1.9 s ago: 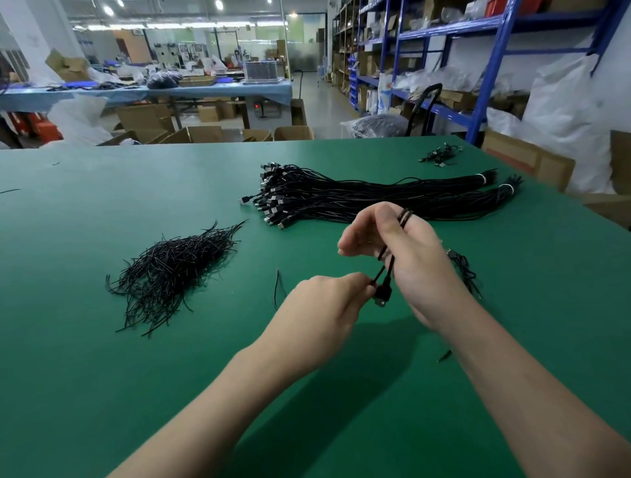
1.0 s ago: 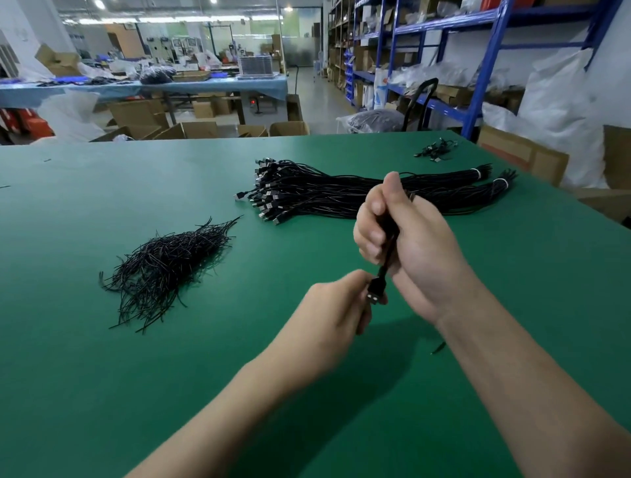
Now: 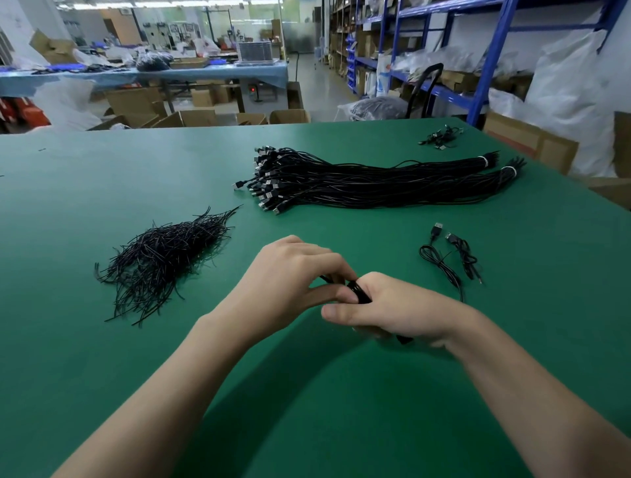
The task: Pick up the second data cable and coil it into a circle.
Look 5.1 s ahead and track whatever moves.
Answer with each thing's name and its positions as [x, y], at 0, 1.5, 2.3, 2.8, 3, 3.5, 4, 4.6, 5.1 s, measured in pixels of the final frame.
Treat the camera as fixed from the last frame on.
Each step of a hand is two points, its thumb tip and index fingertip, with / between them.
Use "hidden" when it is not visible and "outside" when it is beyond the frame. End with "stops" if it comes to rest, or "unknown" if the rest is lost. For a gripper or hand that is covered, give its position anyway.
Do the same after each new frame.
black USB data cable: [361, 295] [352, 317] [367, 310] [377, 318] [373, 317] [368, 318] [348, 309] [351, 309] [349, 317]
left hand: [359, 291]/[351, 285] [357, 307]/[357, 308] [354, 287]/[361, 290] [356, 293]/[362, 295] [349, 291]/[345, 300] [342, 284]/[344, 296] [328, 275]/[332, 283] [329, 273]/[334, 278] [329, 277]/[331, 284]
right hand: [319, 313]/[364, 312] [342, 266]/[346, 299] [352, 281]/[370, 315] [354, 285]/[373, 320] [346, 282]/[361, 315] [341, 279]/[343, 308] [341, 285]/[345, 289] [343, 282]/[324, 325] [336, 298]/[330, 326]

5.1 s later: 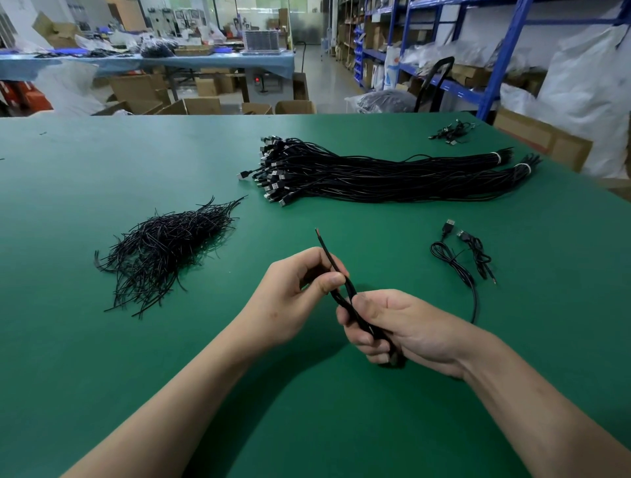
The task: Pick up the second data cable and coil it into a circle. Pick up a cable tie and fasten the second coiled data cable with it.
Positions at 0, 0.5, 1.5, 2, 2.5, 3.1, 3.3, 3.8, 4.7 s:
black USB data cable: [361, 314] [360, 304] [360, 306] [355, 296] [331, 260] [354, 270] [364, 267] [363, 276] [359, 278]
left hand: [341, 272]/[342, 279] [336, 268]/[330, 249] [355, 305]/[345, 314] [354, 288]/[352, 318] [327, 259]/[333, 285] [347, 271]/[368, 305] [325, 258]/[339, 283] [226, 245]/[217, 234] [207, 214]/[205, 216]
right hand: [347, 294]/[340, 324] [345, 292]/[354, 317] [359, 306]/[378, 328] [347, 292]/[352, 289] [358, 256]/[348, 259] [349, 258]/[337, 276] [360, 260]/[344, 271] [361, 261]/[346, 279] [356, 264]/[343, 283]

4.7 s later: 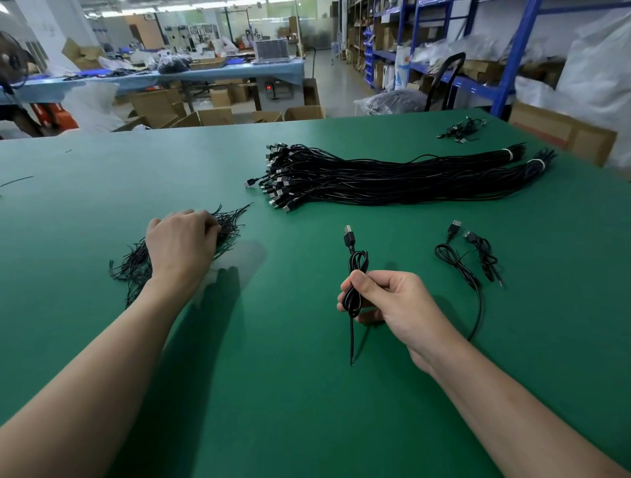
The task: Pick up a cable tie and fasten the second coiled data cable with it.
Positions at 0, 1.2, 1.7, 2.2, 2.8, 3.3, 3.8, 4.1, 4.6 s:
black USB data cable: [355, 283] [350, 285] [345, 289] [353, 290] [353, 290] [344, 283] [336, 277] [334, 276] [330, 280]
black twist tie: hidden [341, 280] [338, 284] [345, 286] [360, 287] [352, 284] [344, 275] [342, 274] [338, 281]
left hand: [211, 222]/[210, 224] [336, 282]/[340, 268] [332, 290]/[344, 280] [340, 293]/[344, 270] [351, 291]/[355, 281] [341, 285]/[346, 273] [334, 279]/[339, 269] [334, 277]/[338, 269] [335, 278]/[334, 277]
right hand: [351, 268]/[340, 288] [344, 274]/[334, 287] [340, 280]/[331, 295] [343, 279]/[333, 302] [346, 276]/[338, 292] [347, 285]/[338, 290] [343, 281]/[346, 288] [345, 278]/[354, 286] [340, 288]/[347, 291]

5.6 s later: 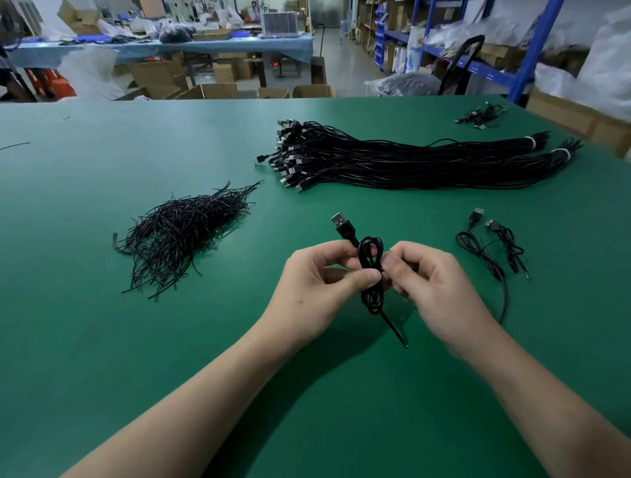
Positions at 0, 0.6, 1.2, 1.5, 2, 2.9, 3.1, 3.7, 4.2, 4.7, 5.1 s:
black USB data cable: [372, 275] [383, 267] [371, 263] [375, 273] [353, 256] [388, 251] [367, 271] [370, 261] [361, 265] [370, 260] [365, 268]
black twist tie: [382, 270] [392, 261] [380, 264] [385, 268] [364, 256] [387, 257] [375, 264] [378, 270] [373, 261] stops
left hand: [377, 272]/[372, 265] [363, 262]/[387, 248] [382, 270]/[377, 270] [376, 267]/[374, 260] [355, 258]/[355, 258] [362, 252]/[363, 244] [360, 245]/[358, 286] [368, 267]/[367, 259] [366, 259]/[368, 270] [368, 265]/[365, 256] [372, 258]/[369, 269]
right hand: [380, 255]/[387, 285] [386, 252]/[387, 275] [384, 252]/[393, 281] [381, 253]/[395, 286] [379, 255]/[380, 254] [382, 261]/[381, 274] [381, 260]/[381, 274] [375, 272]/[373, 280] [384, 263]/[381, 268] [371, 274]/[367, 280] [381, 262]/[386, 281]

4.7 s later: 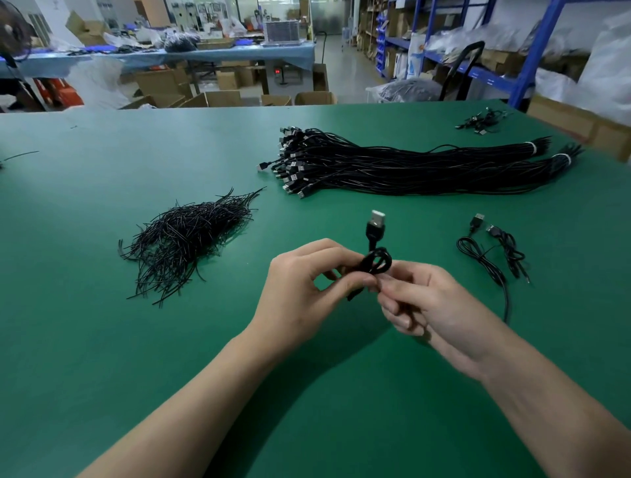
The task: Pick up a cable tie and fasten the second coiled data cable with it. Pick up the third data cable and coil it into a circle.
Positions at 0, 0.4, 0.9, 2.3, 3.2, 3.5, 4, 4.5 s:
black USB data cable: [371, 266] [366, 274] [366, 268] [488, 242] stops
black USB data cable: hidden hidden hidden hidden [324, 165] [278, 125] [342, 180] [386, 217]
left hand: [368, 272]/[365, 264] [371, 265]/[369, 276] [369, 266]/[368, 266] [321, 196]/[307, 183] [298, 176]/[306, 172] [225, 135]/[227, 124] [327, 241]/[325, 245] [357, 285]/[360, 276]
right hand: [371, 281]/[368, 287] [381, 269]/[386, 288] [375, 260]/[376, 289] [386, 222]/[391, 196] [334, 194]/[354, 176] [334, 197]/[354, 176] [348, 191]/[321, 193] [377, 229]/[362, 233]

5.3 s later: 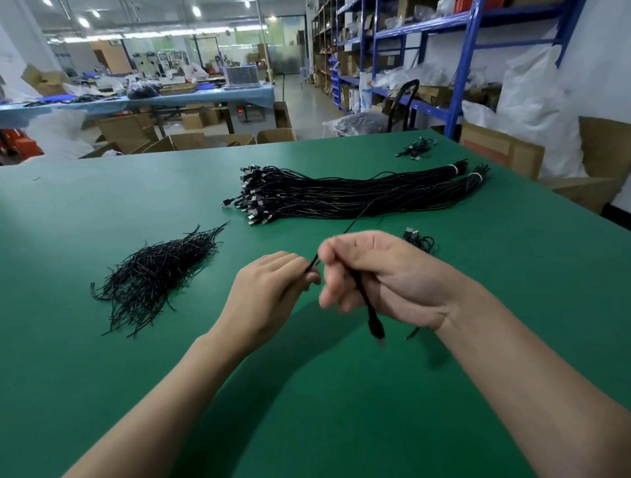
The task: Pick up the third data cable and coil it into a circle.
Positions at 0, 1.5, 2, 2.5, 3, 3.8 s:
black USB data cable: [330, 248] [337, 255] [334, 240] [327, 270] [347, 254] [343, 291]
left hand: [311, 260]/[304, 274] [320, 259]/[342, 265] [331, 270]/[333, 287] [313, 229]/[322, 244] [338, 282]/[346, 297] [322, 273]/[321, 281]
right hand: [329, 239]/[321, 262] [343, 207]/[326, 215] [326, 230]/[314, 251] [319, 242]/[305, 264] [334, 233]/[327, 250] [329, 277]/[331, 303]

